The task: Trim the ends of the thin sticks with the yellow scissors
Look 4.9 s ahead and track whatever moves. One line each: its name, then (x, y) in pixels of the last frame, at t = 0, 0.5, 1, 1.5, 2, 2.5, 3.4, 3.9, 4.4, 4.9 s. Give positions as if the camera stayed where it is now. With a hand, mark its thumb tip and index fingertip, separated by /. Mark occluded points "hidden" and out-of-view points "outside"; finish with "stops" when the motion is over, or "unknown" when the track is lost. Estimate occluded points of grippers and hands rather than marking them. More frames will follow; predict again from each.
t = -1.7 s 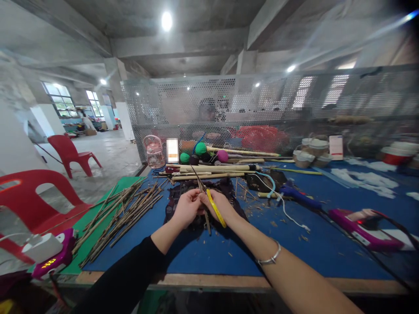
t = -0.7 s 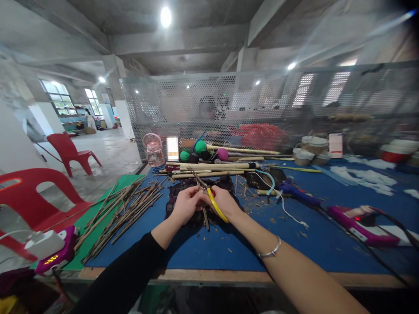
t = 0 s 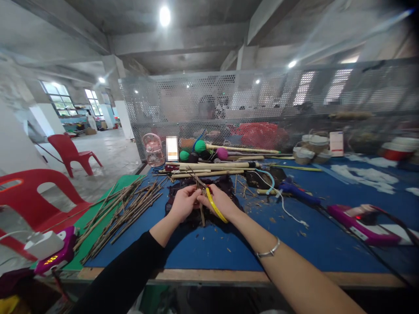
left hand: (203, 190)/(205, 191) (203, 190)/(205, 189) (202, 189)/(203, 189) (203, 191)/(204, 193) (201, 191)/(203, 191) (201, 189)/(202, 191) (206, 197)/(207, 202) (205, 193)/(204, 198) (205, 192)/(202, 198) (202, 191)/(200, 198)

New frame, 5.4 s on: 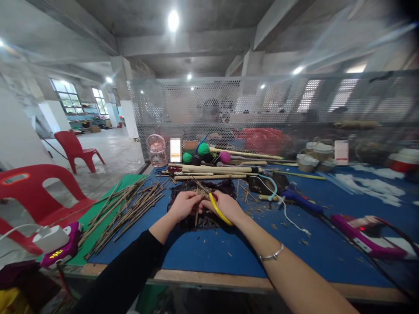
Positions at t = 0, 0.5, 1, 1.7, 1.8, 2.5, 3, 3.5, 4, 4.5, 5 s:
thin brown stick: (197, 207) (199, 207) (200, 206) (197, 209) (197, 209) hidden hidden (196, 170) (199, 184) (203, 190) (202, 191)

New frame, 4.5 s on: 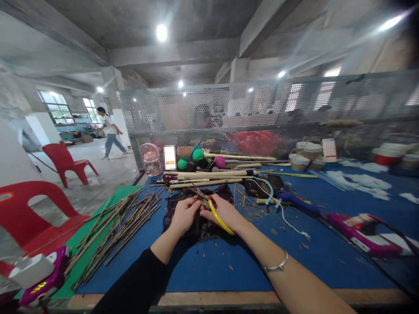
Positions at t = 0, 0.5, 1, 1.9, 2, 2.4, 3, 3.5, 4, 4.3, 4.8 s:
thin brown stick: (198, 199) (198, 200) (199, 202) (197, 202) (197, 203) (198, 203) (195, 208) (197, 201) stops
left hand: (202, 201)/(204, 207) (200, 201)/(202, 208) (201, 203)/(204, 211) (200, 201)/(201, 209) (199, 201)/(201, 209) (200, 203)/(202, 210) (199, 197)/(198, 203) (201, 200)/(198, 199) stops

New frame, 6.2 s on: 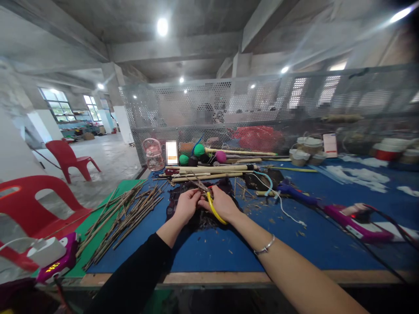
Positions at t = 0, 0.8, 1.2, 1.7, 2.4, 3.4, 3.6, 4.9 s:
left hand: (203, 192)/(204, 195) (198, 185)/(199, 189) (199, 189)/(200, 192) (199, 191)/(202, 199) (198, 190)/(200, 199) (201, 194)/(204, 200) stops

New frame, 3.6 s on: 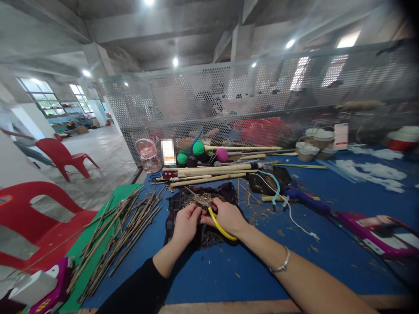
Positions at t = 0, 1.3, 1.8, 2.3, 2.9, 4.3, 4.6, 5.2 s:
yellow-handled scissors: (212, 214) (211, 214) (211, 214) (212, 216) (210, 213) (220, 197) (218, 210) (216, 215)
thin brown stick: (198, 207) (197, 207) (197, 207) (199, 208) (196, 205) (196, 191) (200, 201) (201, 206)
left hand: (202, 208)/(204, 213) (202, 206)/(203, 209) (202, 207)/(205, 212) (203, 209)/(206, 216) (200, 207)/(200, 214) (200, 192)/(201, 193) (207, 203)/(205, 200) (208, 207)/(206, 204)
right hand: (202, 220)/(211, 207) (201, 221)/(210, 206) (202, 218)/(211, 208) (201, 220)/(211, 208) (201, 217)/(211, 209) (215, 197)/(221, 199) (210, 211)/(217, 201) (206, 217)/(213, 206)

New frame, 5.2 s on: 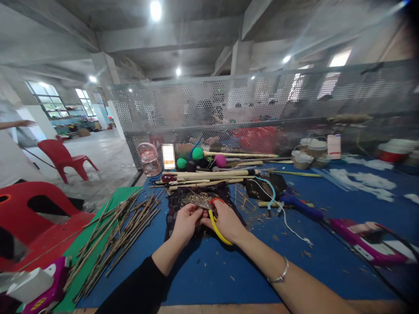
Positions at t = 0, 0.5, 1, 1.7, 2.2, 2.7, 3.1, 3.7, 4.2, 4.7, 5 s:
left hand: (205, 210)/(204, 207) (207, 213)/(204, 213) (206, 212)/(201, 216) (205, 212)/(204, 209) (204, 211)/(204, 209) (203, 209)/(203, 209) (203, 209)/(203, 213) (204, 210)/(205, 218) (205, 212)/(205, 216) (204, 210)/(203, 211) (203, 210)/(202, 210)
right hand: (204, 220)/(211, 209) (203, 223)/(212, 213) (202, 222)/(215, 217) (203, 223)/(212, 212) (203, 223)/(211, 210) (203, 224)/(211, 211) (204, 223)/(215, 216) (202, 224)/(213, 216) (205, 220)/(216, 216) (204, 223)/(211, 212) (203, 223)/(210, 211)

